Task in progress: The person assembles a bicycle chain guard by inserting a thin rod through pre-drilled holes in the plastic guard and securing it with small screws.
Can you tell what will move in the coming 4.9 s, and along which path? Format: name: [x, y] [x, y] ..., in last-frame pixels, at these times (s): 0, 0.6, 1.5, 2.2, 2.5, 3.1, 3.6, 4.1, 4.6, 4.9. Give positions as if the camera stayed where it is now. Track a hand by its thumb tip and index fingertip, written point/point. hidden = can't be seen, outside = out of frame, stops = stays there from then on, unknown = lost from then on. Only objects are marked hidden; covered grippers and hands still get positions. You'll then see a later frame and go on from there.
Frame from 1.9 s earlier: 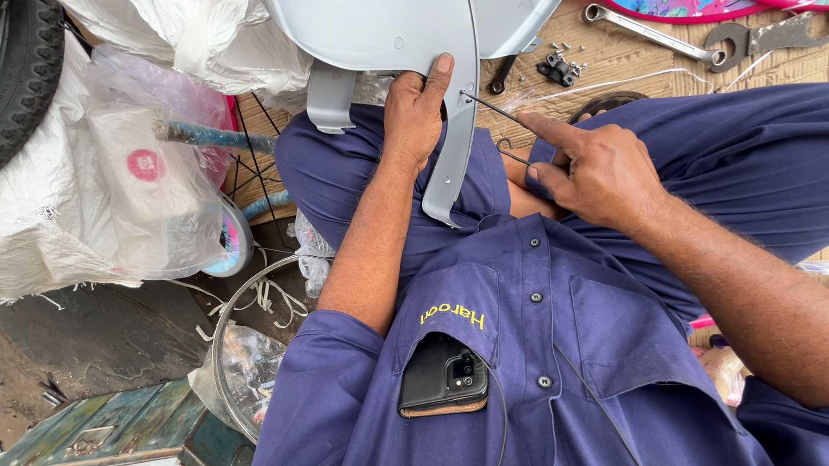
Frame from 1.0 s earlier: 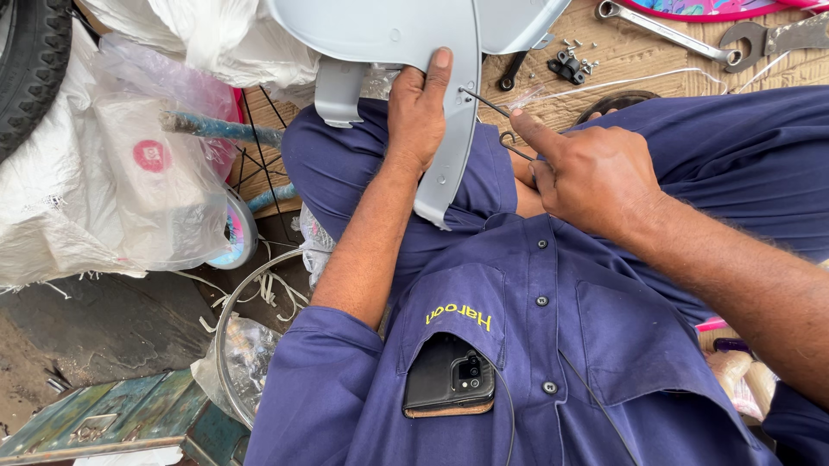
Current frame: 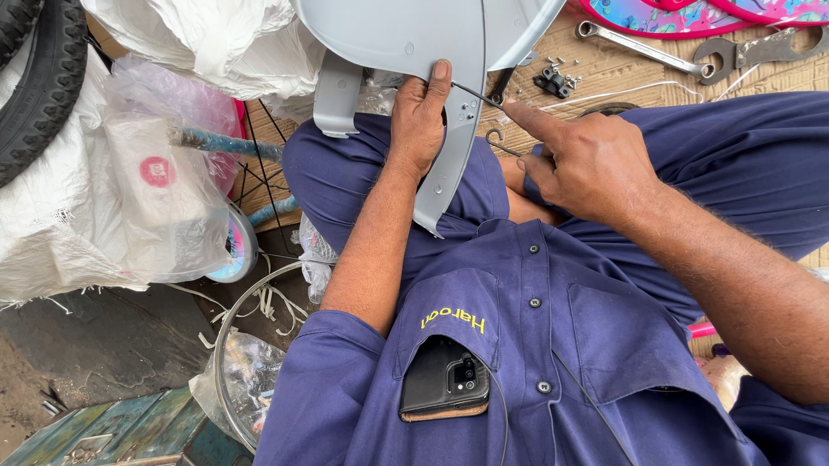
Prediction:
grey plastic guard with floral print: [425, 34] [429, 31] [414, 36] [427, 39] [409, 38] [483, 2] outside [477, 32] [512, 22] [524, 34]
bent black rod tool with hooked end: [508, 113] [492, 110] [468, 103] [504, 111] [556, 145] [600, 113] [540, 121] [588, 132] [574, 152] [571, 152]
left hand: [443, 65]/[457, 69] [430, 61]/[454, 62] [418, 49]/[433, 84] [456, 69]/[462, 75] [442, 58]/[445, 70] [502, 46]/[523, 41] [519, 120]/[512, 52] [451, 133]/[460, 93] [466, 92]/[472, 81] [463, 112]/[464, 101]
right hand: [531, 162]/[514, 102] [517, 165]/[499, 109] [472, 150]/[469, 97] [538, 154]/[517, 106] [557, 197]/[559, 135] [573, 130]/[557, 115] [498, 182]/[524, 127] [573, 177]/[566, 157] [555, 204]/[575, 162] [556, 205]/[579, 149]

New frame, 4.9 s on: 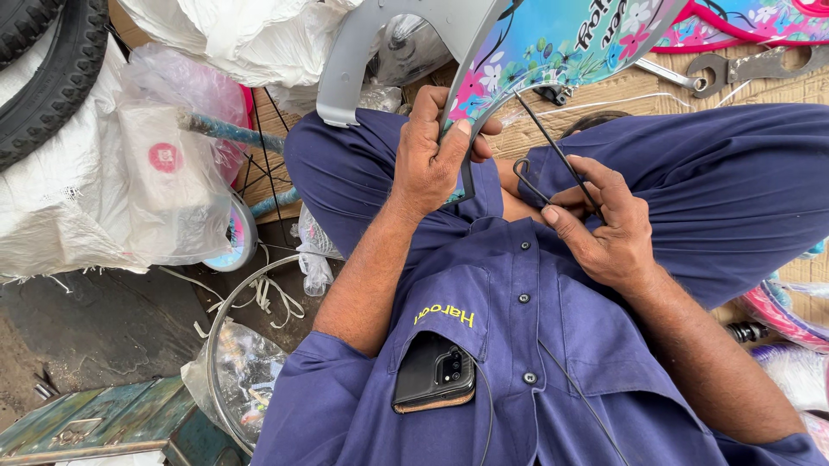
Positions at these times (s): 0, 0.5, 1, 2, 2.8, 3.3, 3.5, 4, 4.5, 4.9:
grey plastic guard with floral print: [525, 45] [519, 51] [506, 52] [504, 57] [509, 62] [508, 67] stops
bent black rod tool with hooked end: [565, 160] [564, 161] [566, 155] [547, 170] [518, 175] [514, 181] stops
left hand: [463, 117]/[465, 106] [456, 123]/[460, 113] [442, 125]/[447, 119] [448, 126]/[451, 126] [459, 139]/[457, 126] [481, 144]/[458, 102] [483, 147]/[461, 105] [482, 147]/[457, 105] [481, 147]/[460, 104] [488, 151]/[464, 112]
right hand: [548, 211]/[572, 157] [548, 210]/[571, 159] [552, 208]/[574, 159] [544, 219]/[558, 166] [534, 227]/[527, 171] [534, 225]/[519, 176] [532, 233]/[522, 181] [530, 232]/[522, 177] [528, 233]/[518, 179] [531, 239]/[520, 180]

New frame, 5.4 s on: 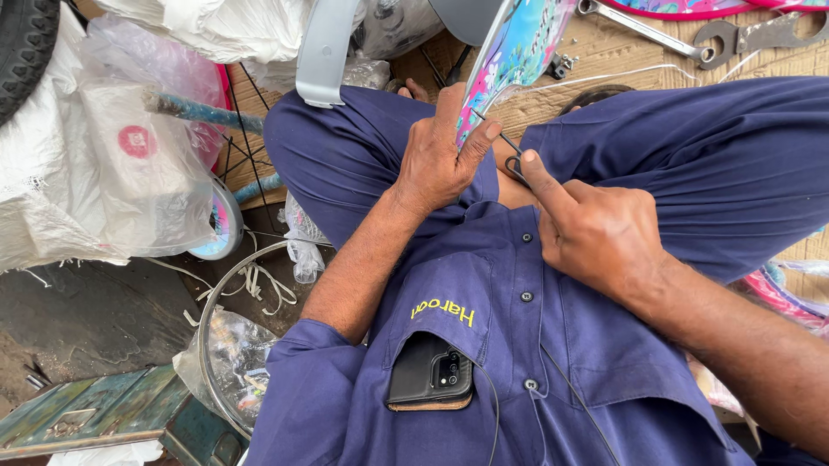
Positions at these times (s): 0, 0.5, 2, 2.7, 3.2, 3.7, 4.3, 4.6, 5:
grey plastic guard with floral print: [505, 45] [543, 35] [445, 6] [418, 48] [425, 58] [428, 60] [446, 84] stops
bent black rod tool with hooked end: [518, 154] [612, 160] [618, 107] [538, 153] [518, 160] [516, 160] [536, 181] [503, 174] [527, 183]
left hand: [497, 125]/[473, 86] [490, 110]/[511, 73] [510, 107]/[516, 89] [487, 125]/[476, 115] [483, 126]/[475, 116] [487, 128]/[476, 124] [490, 157]/[480, 157] [489, 159]/[474, 153] [489, 157]/[473, 146]
right hand: [547, 208]/[530, 152] [604, 224]/[619, 151] [629, 144]/[591, 144] [544, 213]/[536, 157] [542, 215]/[527, 154] [542, 218]/[529, 156] [533, 233]/[525, 170] [541, 231]/[512, 182] [516, 228]/[513, 169]

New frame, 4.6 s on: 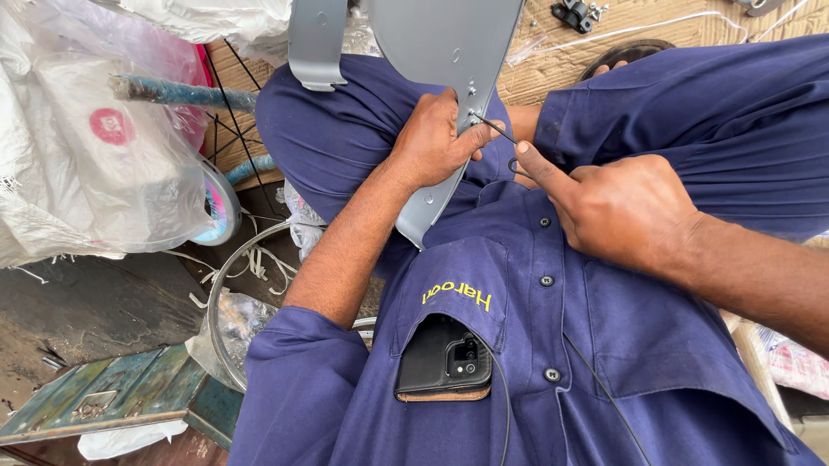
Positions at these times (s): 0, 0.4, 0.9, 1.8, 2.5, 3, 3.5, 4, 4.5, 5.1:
grey plastic guard with floral print: [451, 45] [449, 43] [449, 44] [415, 18] [435, 37] [437, 47] [438, 40] [437, 43] [449, 47] [444, 43]
bent black rod tool with hooked end: [514, 142] [543, 152] [540, 144] [537, 127] [546, 142] [544, 139] [506, 127] [507, 133] [514, 130] [527, 146]
left hand: [499, 126]/[482, 119] [499, 123]/[481, 111] [497, 121]/[470, 103] [491, 99]/[482, 94] [493, 123]/[477, 124] [491, 126]/[479, 129] [487, 119]/[474, 112] [488, 118]/[468, 106] [490, 127]/[462, 114] [483, 124]/[464, 94]
right hand: [558, 205]/[525, 151] [530, 203]/[525, 136] [525, 190]/[521, 129] [546, 206]/[548, 123] [547, 206]/[535, 133] [588, 170]/[530, 134] [554, 183]/[517, 132] [537, 192]/[512, 133] [545, 183]/[517, 128] [544, 179]/[508, 134]

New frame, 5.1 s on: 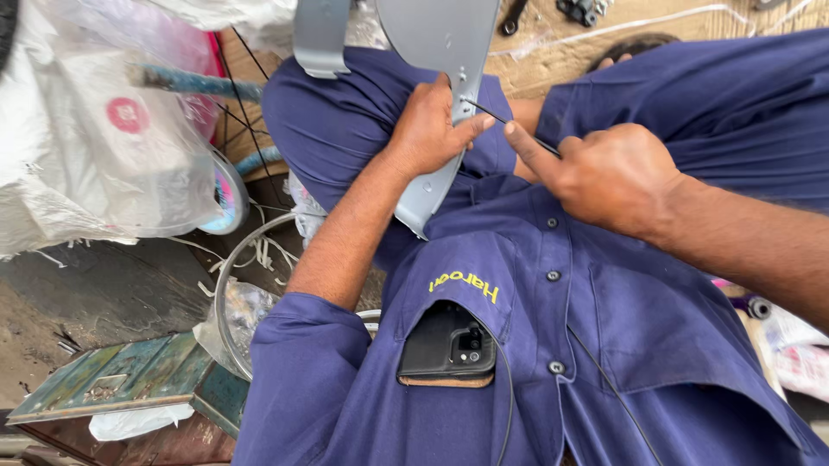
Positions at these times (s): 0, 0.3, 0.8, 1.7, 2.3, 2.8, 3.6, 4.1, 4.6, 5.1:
grey plastic guard with floral print: [451, 36] [453, 41] [454, 38] [448, 30] [447, 40] [449, 43] [418, 13] [444, 3] [459, 4] outside
bent black rod tool with hooked end: [534, 140] [538, 123] [535, 122] [516, 140] [502, 119] [498, 116] [558, 130] [633, 84] [638, 75] [677, 15]
left hand: [490, 117]/[471, 88] [489, 121]/[469, 93] [491, 117]/[466, 90] [484, 109]/[467, 78] [485, 118]/[461, 95] [485, 121]/[456, 94] [492, 106]/[476, 90] [515, 123]/[498, 108] [527, 126]/[502, 105] [559, 139]/[511, 95]
right hand: [551, 174]/[515, 128] [520, 169]/[501, 114] [518, 169]/[501, 109] [543, 176]/[503, 131] [565, 192]/[513, 126] [552, 162]/[511, 117] [563, 207]/[548, 124] [593, 140]/[607, 95] [594, 114]/[599, 97] [569, 53]/outside

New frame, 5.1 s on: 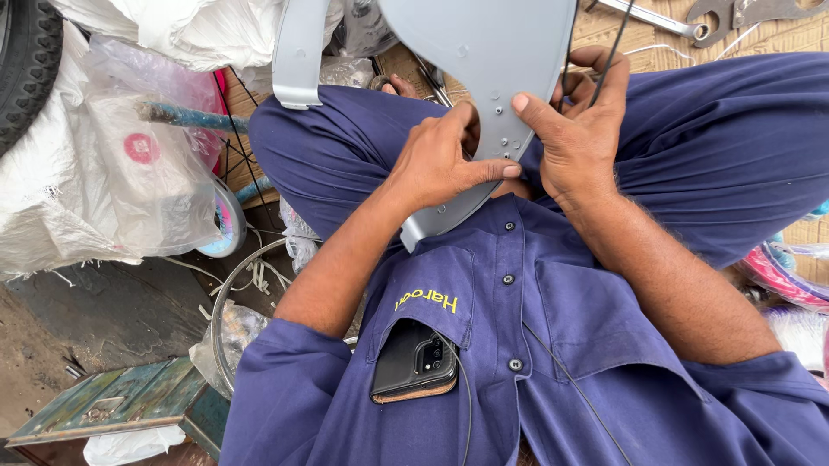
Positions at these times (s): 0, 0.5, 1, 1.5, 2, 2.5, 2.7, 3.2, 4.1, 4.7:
grey plastic guard with floral print: [499, 52] [488, 25] [487, 84] [486, 94] [485, 94] [487, 95] [488, 97] [482, 101] stops
bent black rod tool with hooked end: [605, 71] [641, 42] [501, 157] [484, 152] [480, 154] [474, 152] [500, 149] [462, 159] [455, 154] [449, 153]
left hand: [515, 176]/[474, 137] [462, 122]/[452, 77] [431, 130]/[425, 94] [441, 132]/[435, 95] [439, 133]/[435, 94] [440, 134]/[431, 103] [443, 141]/[431, 109] [441, 151]/[421, 113] [437, 148]/[417, 108] [437, 146]/[415, 107]
right hand: [518, 103]/[576, 56] [615, 64]/[585, 60] [525, 207]/[510, 147] [505, 205]/[489, 144] [506, 207]/[487, 147] [501, 208]/[479, 150] [500, 204]/[490, 142] [492, 200]/[471, 158] [509, 207]/[466, 158] [500, 202]/[455, 157]

